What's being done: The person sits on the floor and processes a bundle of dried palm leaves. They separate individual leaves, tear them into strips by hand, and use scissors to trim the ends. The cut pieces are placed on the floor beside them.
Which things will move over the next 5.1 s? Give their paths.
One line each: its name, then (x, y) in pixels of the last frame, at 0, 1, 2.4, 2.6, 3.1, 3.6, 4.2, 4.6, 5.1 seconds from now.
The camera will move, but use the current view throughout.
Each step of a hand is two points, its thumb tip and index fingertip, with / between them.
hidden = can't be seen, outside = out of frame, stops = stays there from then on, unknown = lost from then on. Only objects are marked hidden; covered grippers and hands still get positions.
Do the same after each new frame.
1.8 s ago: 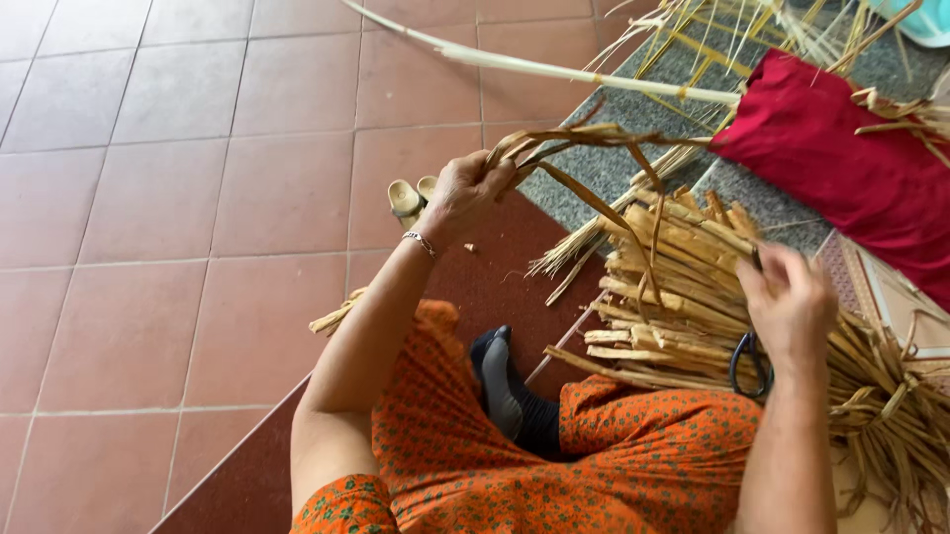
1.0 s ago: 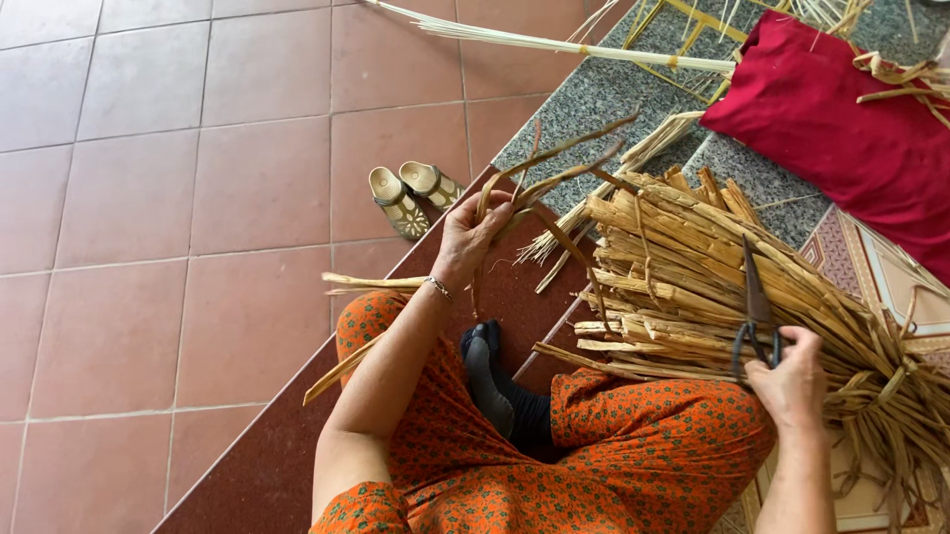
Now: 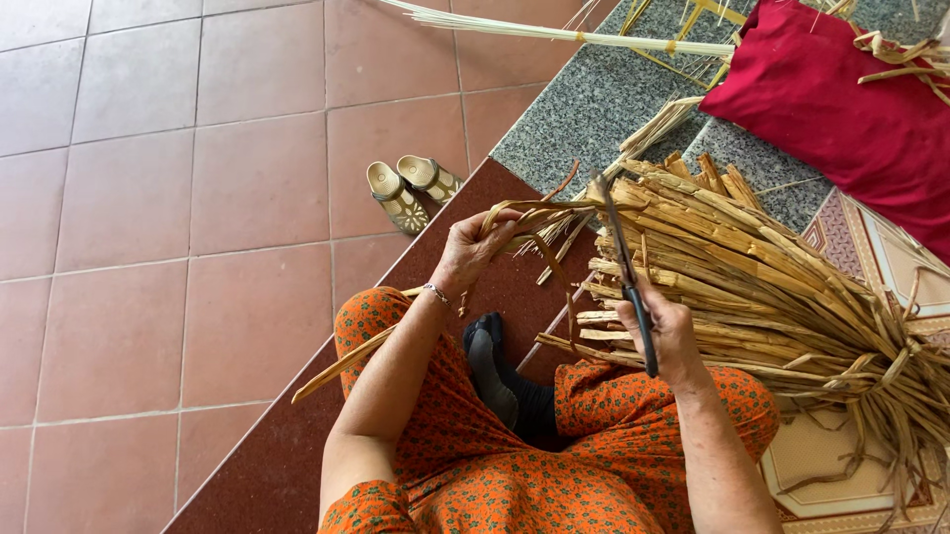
black-handled scissors: (628, 279) (611, 299) (555, 337) (554, 321) (551, 299) (561, 272) (556, 314) (548, 320) (585, 305)
bunch of thin dried leaf strips: (505, 217) (471, 201) (433, 190) (431, 192) (428, 196) (390, 194) (327, 311) (400, 352) (375, 423)
left hand: (513, 225)/(520, 216) (463, 216)/(473, 206) (400, 182)/(429, 181) (398, 187)/(429, 187) (408, 201)/(424, 194) (382, 210)/(387, 197) (346, 296)/(341, 294) (425, 316)/(420, 313) (429, 274)/(423, 269)
right hand: (623, 310)/(623, 275) (638, 327)/(589, 304) (594, 351)/(527, 352) (587, 330)/(526, 327) (572, 301)/(530, 307) (578, 262)/(545, 272) (571, 312)/(555, 320) (566, 332)/(557, 333) (566, 334)/(585, 311)

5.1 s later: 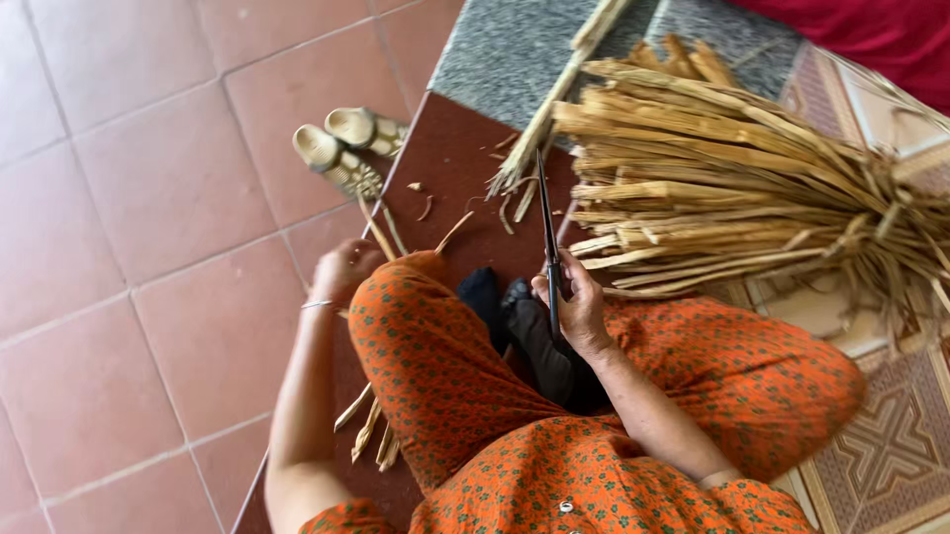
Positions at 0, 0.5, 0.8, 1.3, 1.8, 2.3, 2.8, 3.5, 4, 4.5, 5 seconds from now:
black-handled scissors: (551, 252) (935, 315) (859, 367) (880, 387) stops
handful of broad dried leaves: hidden hidden hidden (617, 193) (595, 161) (794, 242) (799, 265) (783, 323) (815, 270) (827, 262) (794, 235)
left hand: (380, 254)/(372, 250) (610, 215)/(612, 184) (617, 189)/(632, 175) (578, 198)/(570, 190) (569, 223)/(575, 221) (686, 304)/(686, 304) (755, 297)/(731, 324) (661, 373)/(647, 394) (697, 292)/(679, 303) (673, 249)/(655, 252) (647, 295)/(646, 265)
right hand: (539, 281)/(552, 252) (846, 321)/(899, 317) (798, 378)/(843, 377) (806, 281)/(829, 289) (829, 196)/(796, 199) (859, 204)/(814, 187) (924, 204)/(901, 202) (947, 272)/(921, 267) (830, 266)/(800, 251) (799, 255)/(771, 247) (749, 233)/(728, 230)

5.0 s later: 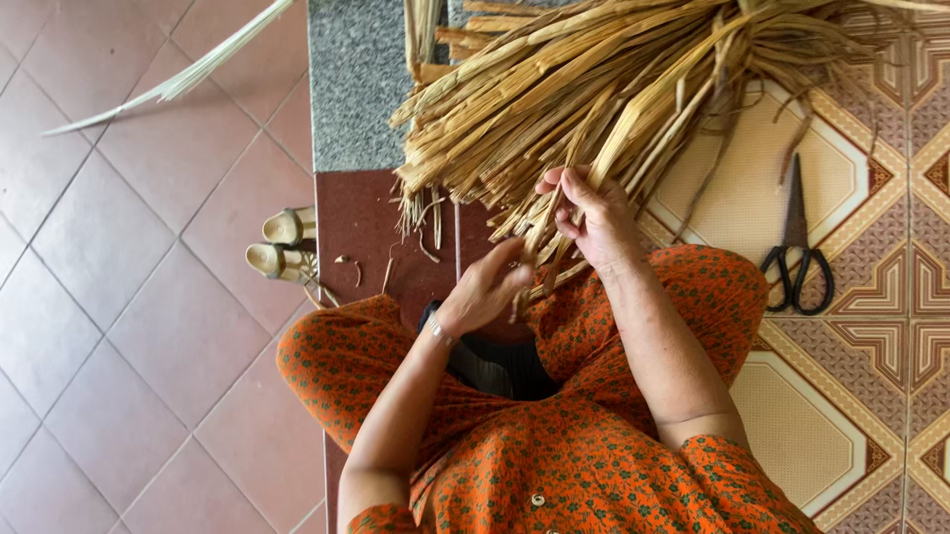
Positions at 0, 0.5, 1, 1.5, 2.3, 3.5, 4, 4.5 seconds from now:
handful of broad dried leaves: (609, 156) (654, 130) (668, 128) (666, 156) (661, 178) (622, 174) (566, 168) (579, 166)
left hand: (526, 273)/(522, 244) (594, 202)/(599, 230) (590, 243)/(602, 269) (575, 297)/(577, 333) (570, 243)/(574, 241) (570, 217)/(563, 236) (530, 223)/(542, 243) (530, 281)/(543, 300)
right hand: (570, 176)/(554, 183) (641, 99)/(630, 103) (668, 100)/(663, 102) (688, 113)/(681, 116) (648, 165)/(634, 175) (576, 180)/(573, 182) (545, 162)/(541, 172) (582, 141)/(584, 141)

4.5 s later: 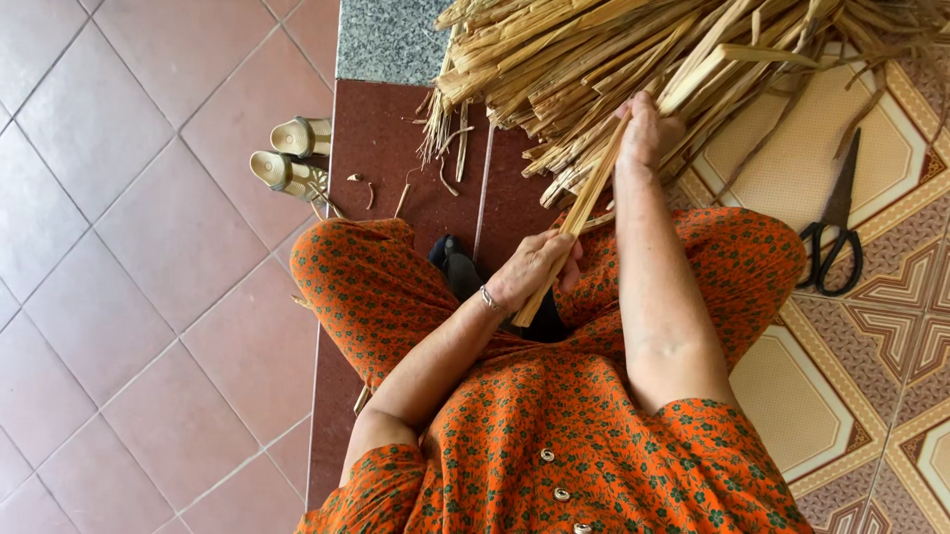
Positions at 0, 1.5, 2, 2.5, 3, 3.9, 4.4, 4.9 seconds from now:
handful of broad dried leaves: (638, 119) hidden (744, 167) (655, 146) (687, 105) (756, 76) (828, 107) (883, 168)
left hand: (567, 234)/(576, 256) (638, 214)/(616, 205) (576, 201)/(575, 202) (587, 203)/(591, 218) (583, 218)/(590, 241) (578, 253)/(590, 256) (606, 201)/(607, 185) (660, 191)/(659, 192)

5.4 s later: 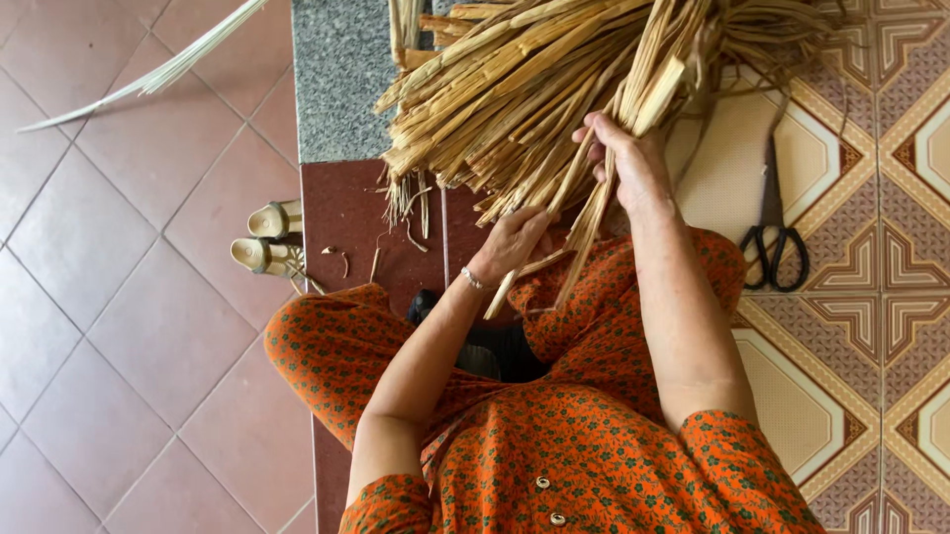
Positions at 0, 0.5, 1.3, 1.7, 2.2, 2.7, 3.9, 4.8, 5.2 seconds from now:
black-handled scissors: (772, 221) (772, 221) (772, 221) (772, 221) (772, 221) (772, 221) (777, 211) (586, 196) (428, 228)
handful of broad dried leaves: (623, 136) (619, 124) (604, 103) (520, 132) (481, 156) (379, 267) (419, 171) (351, 216) (348, 234)
left hand: (544, 215)/(557, 221) (547, 217)/(554, 250) (487, 275)/(499, 281) (474, 242)/(460, 221) (468, 224)/(465, 214) (461, 293)/(467, 265) (450, 196)/(451, 190) (387, 239)/(383, 232) (380, 249)/(378, 246)
right hand: (598, 116)/(594, 119) (611, 95)/(606, 100) (590, 82)/(578, 85) (500, 105)/(487, 104) (457, 141)/(459, 135) (431, 250)/(429, 241) (754, 251)/(779, 241) (585, 218)/(589, 187) (474, 229)/(458, 230)

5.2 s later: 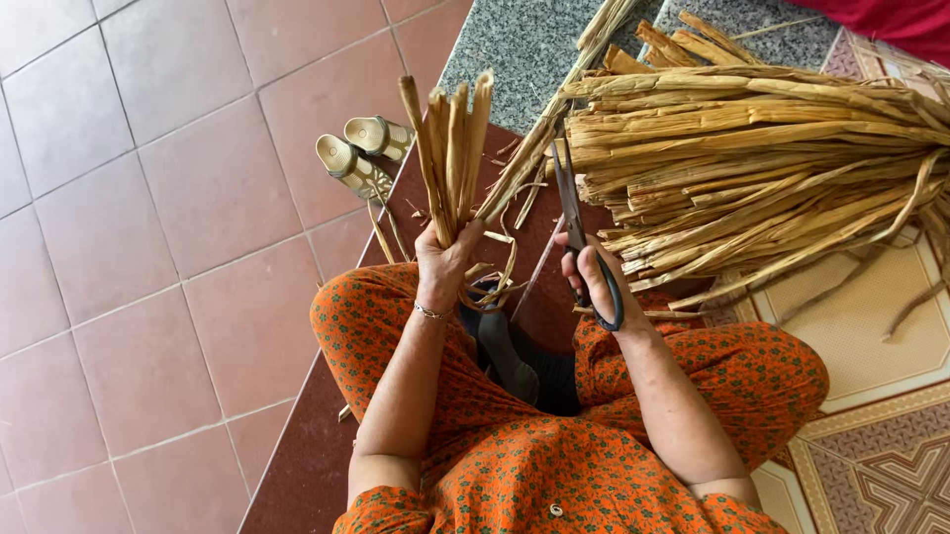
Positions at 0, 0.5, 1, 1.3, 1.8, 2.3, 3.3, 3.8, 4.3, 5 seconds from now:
black-handled scissors: (577, 240) (566, 218) (570, 223) (567, 220) (583, 213) (564, 238) (558, 229) (553, 238) (555, 233) (570, 226)
handful of broad dried leaves: (453, 193) (454, 198) (470, 200) (486, 202) (493, 200) (490, 198) (505, 201) (505, 200) (513, 202) (517, 209)
left hand: (477, 222)/(474, 217) (477, 234)/(475, 223) (474, 228)/(475, 213) (488, 231)/(489, 219) (493, 235)/(496, 227) (489, 229)/(489, 219) (501, 237)/(495, 214) (499, 232)/(494, 207) (498, 234)/(511, 225) (499, 240)/(516, 238)
right hand: (588, 248)/(561, 237) (567, 229)/(550, 227) (575, 249)/(555, 224) (568, 239)/(554, 217) (575, 235)/(558, 229) (557, 266)/(549, 237) (548, 243)/(550, 227) (555, 262)/(544, 237) (554, 251)/(546, 227) (562, 248)/(550, 242)

